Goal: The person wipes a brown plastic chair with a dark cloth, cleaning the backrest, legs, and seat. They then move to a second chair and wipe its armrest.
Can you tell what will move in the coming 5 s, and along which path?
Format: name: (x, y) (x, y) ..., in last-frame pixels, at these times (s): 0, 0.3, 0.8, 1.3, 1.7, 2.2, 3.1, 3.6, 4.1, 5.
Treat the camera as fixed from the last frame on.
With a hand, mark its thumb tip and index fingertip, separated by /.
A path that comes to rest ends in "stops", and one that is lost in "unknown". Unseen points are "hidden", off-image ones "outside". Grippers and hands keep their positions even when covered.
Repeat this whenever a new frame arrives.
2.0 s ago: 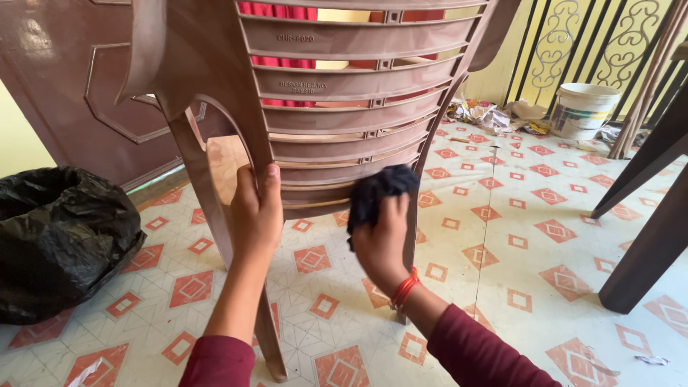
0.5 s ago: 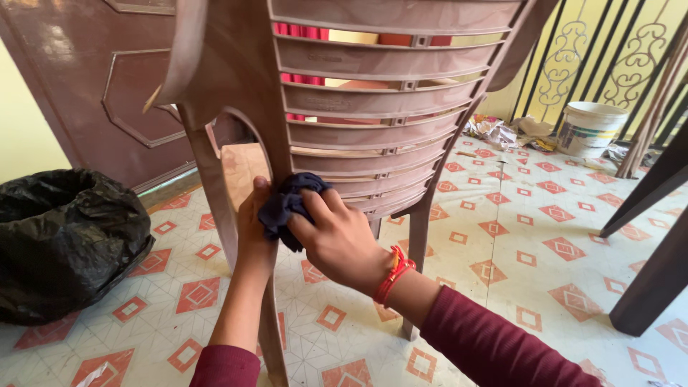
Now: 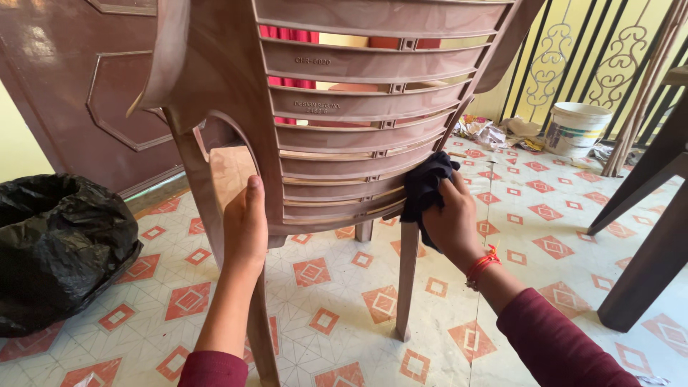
brown plastic chair: (339, 140) (336, 139) (334, 138) (333, 140) (333, 143) (328, 141) (322, 141) (336, 143) stops
dark cloth: (427, 188) (347, 206) (431, 185) (343, 185) (435, 168) (307, 190) (313, 160) (444, 151) (443, 117) (464, 113)
left hand: (253, 177)/(256, 213) (258, 152)/(269, 186) (257, 153)/(269, 187) (259, 155)/(269, 191) (256, 158)/(264, 194) (233, 161)/(273, 171) (240, 127)/(258, 158) (247, 130)/(258, 160) (238, 133)/(254, 153) (251, 138)/(266, 150)
right hand: (428, 198)/(424, 181) (362, 233)/(350, 219) (438, 194)/(435, 177) (353, 217)/(349, 205) (435, 170)/(431, 158) (323, 217)/(311, 205) (325, 190)/(319, 175) (450, 151)/(445, 128) (447, 131)/(450, 114) (465, 120)/(474, 95)

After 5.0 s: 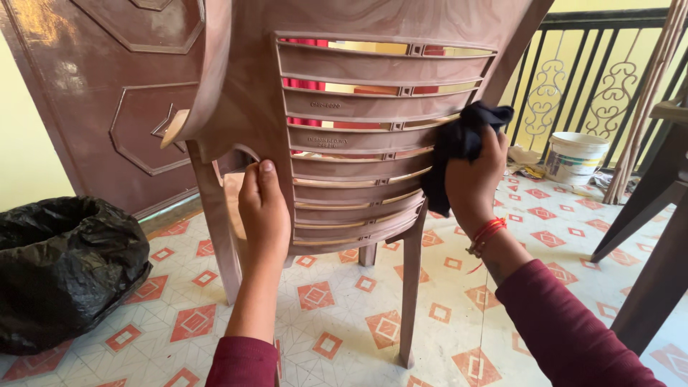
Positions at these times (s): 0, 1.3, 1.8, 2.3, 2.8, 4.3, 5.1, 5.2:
brown plastic chair: (344, 172) (339, 175) (325, 169) (324, 171) (355, 148) (355, 145) (343, 147) (342, 152)
dark cloth: (460, 142) (300, 149) (330, 121) (372, 122) (396, 125) (477, 92) (266, 16) (305, 3)
left hand: (266, 163)/(279, 175) (260, 170)/(272, 175) (254, 165)/(257, 167) (248, 161)/(239, 160) (248, 70)/(188, 49) (223, 14)/(223, 41) (185, 23)/(219, 71) (191, 26)/(206, 83)
right hand: (461, 148)/(468, 126) (299, 182)/(300, 166) (318, 148)/(324, 122) (362, 139)/(371, 118) (398, 148)/(400, 127) (475, 101)/(474, 79) (272, 85)/(267, 56) (314, 54)/(310, 15)

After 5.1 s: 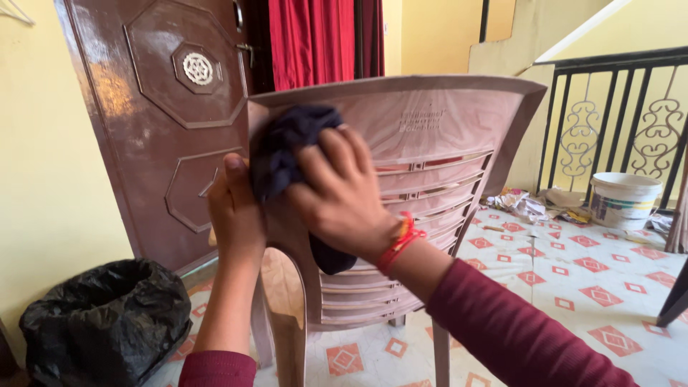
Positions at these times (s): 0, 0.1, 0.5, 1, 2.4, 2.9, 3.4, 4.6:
brown plastic chair: (360, 242) (360, 244) (364, 231) (366, 227) (379, 212) (373, 214) (390, 231) (373, 218)
dark cloth: (292, 151) (324, 137) (425, 107) (469, 113) (505, 96) (490, 134) (485, 195) (470, 229)
left hand: (231, 158)/(256, 182) (235, 156)/(245, 190) (258, 128)/(256, 133) (275, 89)/(246, 77) (407, 97)/(383, 29) (388, 90)/(356, 31) (402, 119)/(362, 52) (435, 243)/(413, 219)
right hand: (298, 201)/(293, 181) (332, 173)/(328, 148) (401, 142)/(396, 107) (464, 124)/(468, 113) (498, 112)/(500, 98) (487, 154)/(486, 138) (480, 212)/(489, 207) (436, 251)/(454, 220)

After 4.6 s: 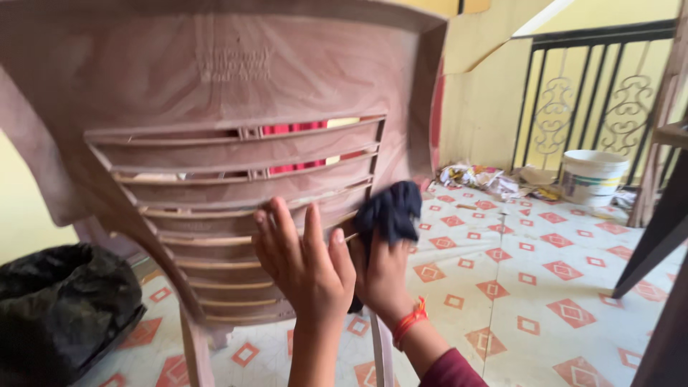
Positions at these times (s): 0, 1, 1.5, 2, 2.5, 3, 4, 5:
brown plastic chair: (263, 204) (265, 216) (267, 218) (263, 220) (267, 219) (282, 221) (278, 215) (277, 215)
dark cloth: (389, 215) (389, 175) (376, 237) (376, 276) (368, 323) (416, 303) (393, 212) (385, 253)
left hand: (339, 232)/(310, 205) (357, 248)/(332, 215) (359, 247)/(336, 216) (357, 245)/(336, 214) (358, 253)/(349, 225) (420, 314)/(407, 262) (374, 240)/(373, 237) (353, 235)/(363, 241)
right hand: (354, 240)/(370, 205) (373, 207)/(372, 175) (363, 258)/(365, 238) (371, 294)/(364, 278) (377, 334)/(367, 325) (395, 269)/(382, 246) (398, 237)/(411, 201) (390, 274)/(386, 240)

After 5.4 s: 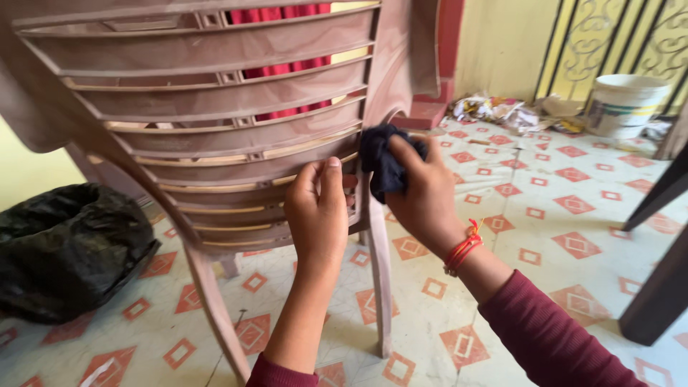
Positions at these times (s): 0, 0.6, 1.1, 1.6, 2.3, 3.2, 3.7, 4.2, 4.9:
brown plastic chair: (253, 142) (256, 143) (249, 134) (242, 141) (229, 141) (207, 165) (191, 151) (129, 123) (75, 115)
dark cloth: (385, 157) (377, 198) (384, 182) (388, 124) (401, 113) (314, 134) (305, 106) (283, 110) (198, 98)
left hand: (332, 160)/(344, 167) (343, 164)/(352, 172) (354, 169)/(357, 181) (365, 162)/(367, 169) (343, 163)/(336, 152) (251, 121)/(202, 86) (305, 17)/(254, 1) outside outside/(82, 0)
right hand: (386, 184)/(390, 145) (374, 217)/(375, 187) (377, 199)/(383, 166) (402, 139)/(410, 111) (408, 129)/(421, 98) (307, 156)/(318, 111) (306, 127)/(312, 91) (285, 124)/(290, 90) (218, 117)/(184, 90)

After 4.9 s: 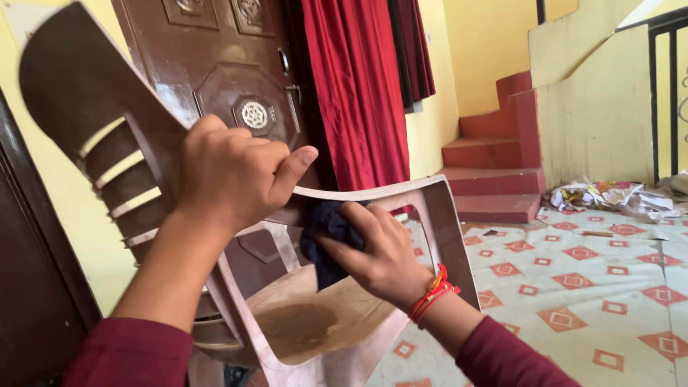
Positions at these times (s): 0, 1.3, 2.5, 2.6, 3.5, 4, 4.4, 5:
brown plastic chair: (253, 263) (243, 262) (252, 256) (256, 258) (271, 259) (277, 259) (255, 265) (267, 263)
dark cloth: (331, 236) (358, 170) (387, 210) (382, 214) (396, 189) (393, 192) (406, 246) (377, 204)
left hand: (313, 149)/(267, 181) (299, 174)/(258, 177) (340, 167)/(309, 169) (332, 160)/(319, 162) (327, 179)/(323, 183) (322, 182)/(315, 184) (290, 176)/(287, 179) (307, 182)/(297, 188)
right hand: (344, 250)/(323, 232) (360, 177)/(353, 151) (392, 216)/(386, 196) (390, 224)/(381, 199) (394, 189)/(397, 180) (393, 199)/(396, 177) (417, 248)/(407, 225) (378, 205)/(378, 180)

